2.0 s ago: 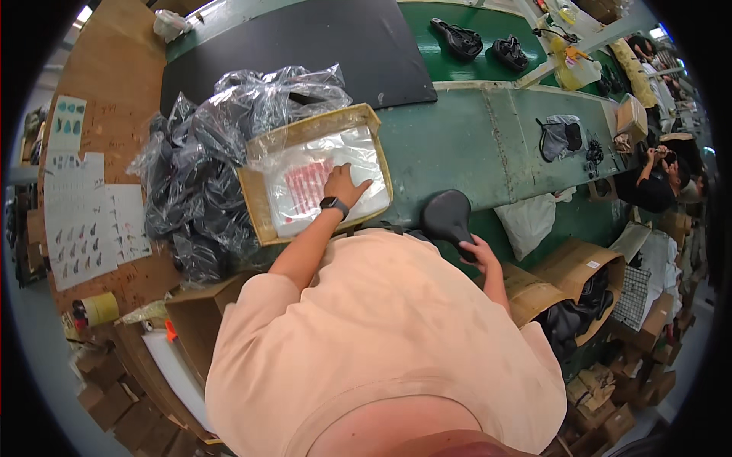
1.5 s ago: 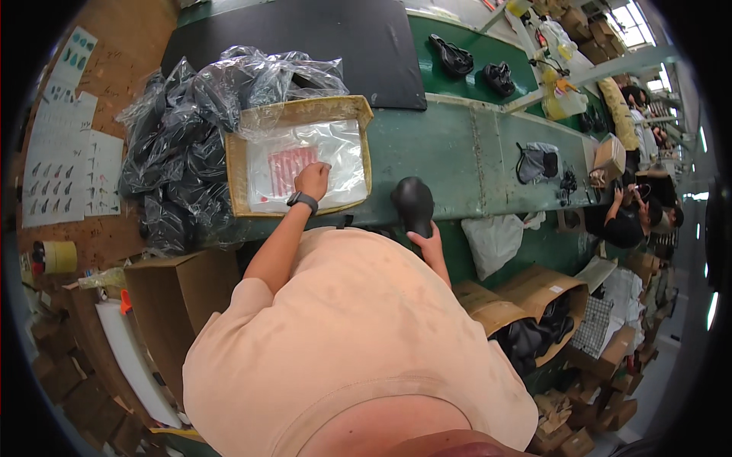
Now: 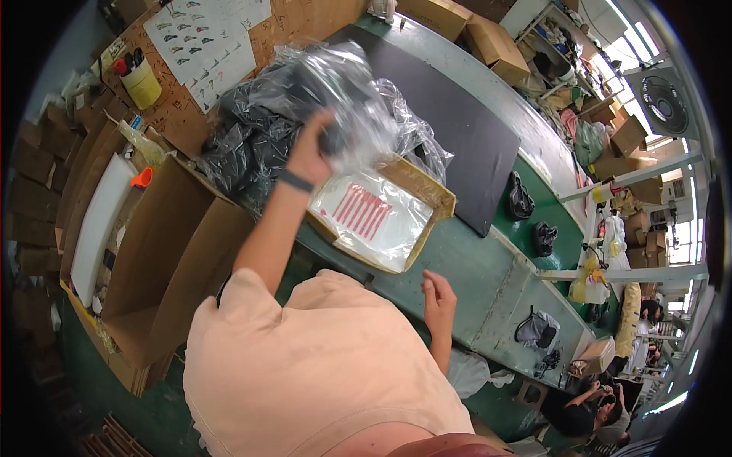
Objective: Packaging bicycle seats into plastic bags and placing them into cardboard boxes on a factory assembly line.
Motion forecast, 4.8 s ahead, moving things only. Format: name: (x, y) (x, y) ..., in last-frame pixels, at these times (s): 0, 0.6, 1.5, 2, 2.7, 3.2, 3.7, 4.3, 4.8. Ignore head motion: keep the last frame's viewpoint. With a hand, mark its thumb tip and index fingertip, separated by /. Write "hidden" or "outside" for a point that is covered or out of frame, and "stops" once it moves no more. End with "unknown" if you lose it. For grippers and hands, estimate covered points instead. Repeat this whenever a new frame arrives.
black bicycle seat: (519, 199) (519, 199) (517, 194) (444, 290) (430, 301) (432, 295) (391, 231) (416, 208) (302, 84)
clear plastic bag: (372, 215) (372, 215) (372, 215) (372, 215) (372, 215) (370, 213) (364, 213) (413, 210) (311, 83)
left hand: (328, 116)/(337, 114) (419, 236)/(422, 227) (449, 180)/(445, 175) (448, 193)/(450, 181) (395, 234)/(391, 234) (381, 222)/(384, 226) (379, 212)/(380, 215) (378, 236)/(378, 228) (317, 112)/(318, 113)
right hand: (426, 283)/(426, 273) (429, 298)/(435, 289) (526, 203)/(520, 208) (449, 319)/(436, 312) (431, 319)/(418, 321) (416, 311)/(421, 307) (394, 261)/(406, 239) (406, 246)/(415, 231) (415, 287)/(423, 271)

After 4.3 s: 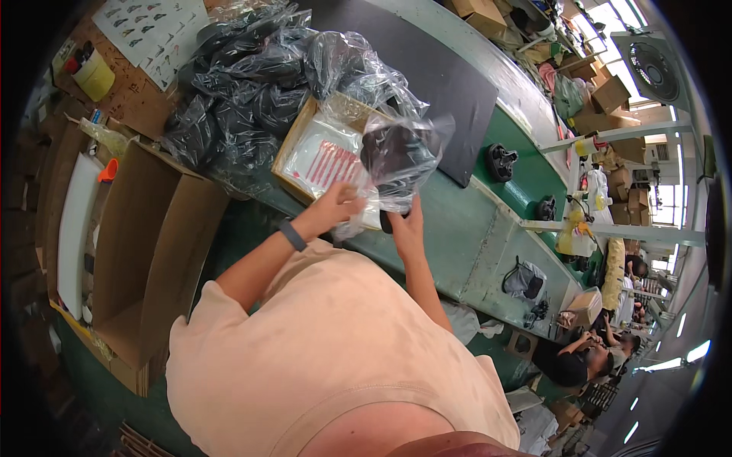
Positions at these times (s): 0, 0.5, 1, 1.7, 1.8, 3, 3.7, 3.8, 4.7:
black bicycle seat: (397, 163) (272, 43) hidden hidden hidden hidden hidden hidden hidden
black bicycle seat: (500, 162) (500, 162) (500, 162) (499, 169) (497, 176) (417, 246) (366, 172) (374, 174) (433, 200)
clear plastic bag: (395, 166) (277, 42) hidden hidden hidden hidden hidden hidden hidden
clear plastic bag: hidden (348, 172) (348, 172) (348, 172) (348, 172) (351, 171) (328, 171) (327, 180) (358, 205)
left hand: (359, 196)/(358, 187) (286, 72)/(287, 73) (392, 206)/(388, 203) (389, 193)/(385, 193) (389, 193)/(385, 193) (381, 183)/(379, 189) (349, 201)/(346, 201) (326, 182)/(331, 184) (309, 159)/(320, 158)
right hand: (389, 204)/(397, 188) (401, 246)/(408, 229) (459, 210)/(460, 206) (509, 189)/(499, 177) (506, 196)/(496, 183) (413, 254)/(403, 251) (366, 201)/(364, 193) (373, 204)/(369, 197) (415, 236)/(412, 223)

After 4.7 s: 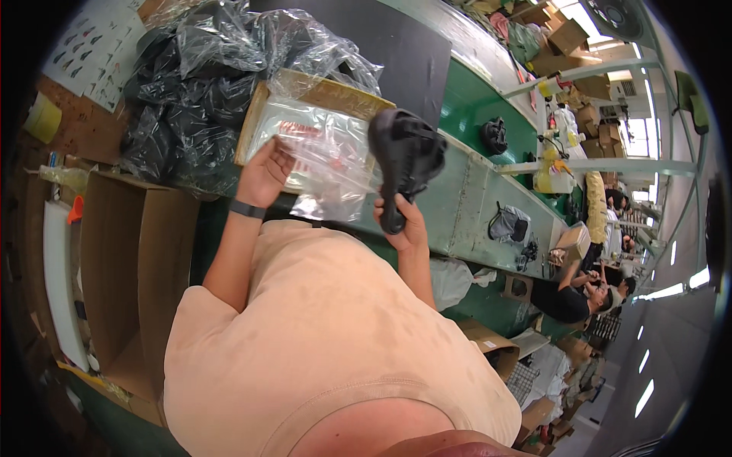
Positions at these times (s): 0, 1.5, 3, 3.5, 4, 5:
black bicycle seat: (404, 158) (206, 161) (200, 153) stops
black bicycle seat: (494, 136) (494, 136) (466, 139) (414, 221) (400, 221) (394, 153)
clear plastic bag: (328, 177) (206, 166) (204, 153) stops
clear plastic bag: hidden (310, 151) (310, 151) (310, 148) (309, 149) (326, 199)
left hand: (270, 141)/(281, 138) (231, 184)/(214, 181) (351, 167)/(350, 163) (340, 168)/(334, 165) (323, 162)/(318, 164) (263, 189)/(275, 182)
right hand: (393, 197)/(386, 184) (374, 222)/(377, 208) (484, 155)/(474, 146) (416, 240)/(409, 239) (397, 236)/(405, 235) (398, 198)/(383, 188)

